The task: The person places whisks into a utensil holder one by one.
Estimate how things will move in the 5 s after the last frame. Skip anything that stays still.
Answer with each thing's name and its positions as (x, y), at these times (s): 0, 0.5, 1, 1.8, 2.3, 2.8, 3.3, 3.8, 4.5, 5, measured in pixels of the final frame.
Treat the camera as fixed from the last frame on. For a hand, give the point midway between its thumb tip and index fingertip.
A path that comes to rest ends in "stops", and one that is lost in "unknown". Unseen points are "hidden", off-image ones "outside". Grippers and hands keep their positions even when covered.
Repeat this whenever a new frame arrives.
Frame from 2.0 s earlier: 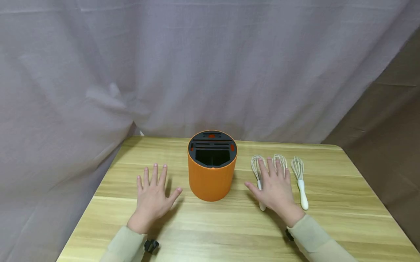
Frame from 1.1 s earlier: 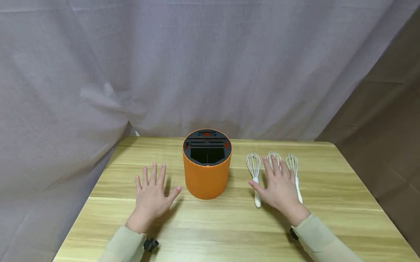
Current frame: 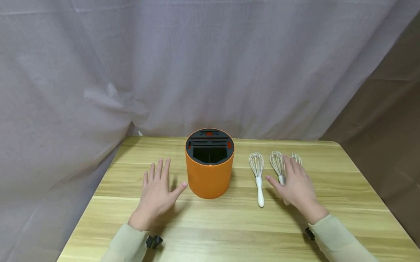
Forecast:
small white whisk: (298, 162) (298, 162) (298, 162) (298, 162) (298, 162) (287, 178) (288, 179) (277, 163) (267, 149) (259, 136)
left hand: (185, 171) (189, 161) unknown
right hand: (283, 166) (288, 162) (290, 163) (298, 167) (305, 171) (305, 177) (306, 178) (302, 167) (288, 156) (277, 145)

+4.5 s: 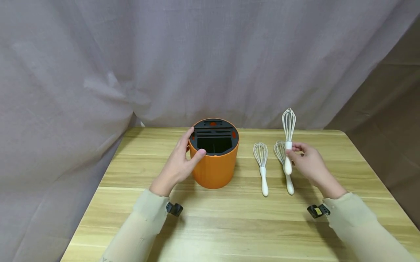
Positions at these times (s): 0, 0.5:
small white whisk: (289, 143) (279, 129)
right hand: (293, 147) (283, 136)

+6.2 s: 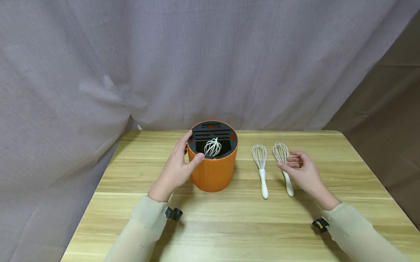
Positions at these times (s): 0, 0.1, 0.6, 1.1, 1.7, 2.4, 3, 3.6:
white whisk: (285, 170) (285, 170) (285, 170) (285, 169) (285, 169) (284, 160) (281, 145) (276, 122)

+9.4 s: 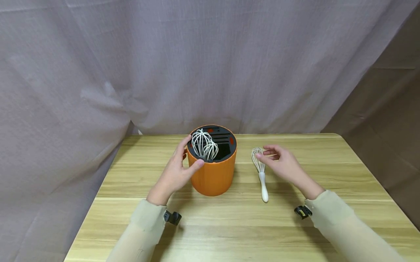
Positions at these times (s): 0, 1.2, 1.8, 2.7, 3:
white whisk: (262, 175) (262, 175) (264, 175) (271, 138) (267, 129)
right hand: (267, 151) (268, 176) (270, 180) (272, 147) (268, 140)

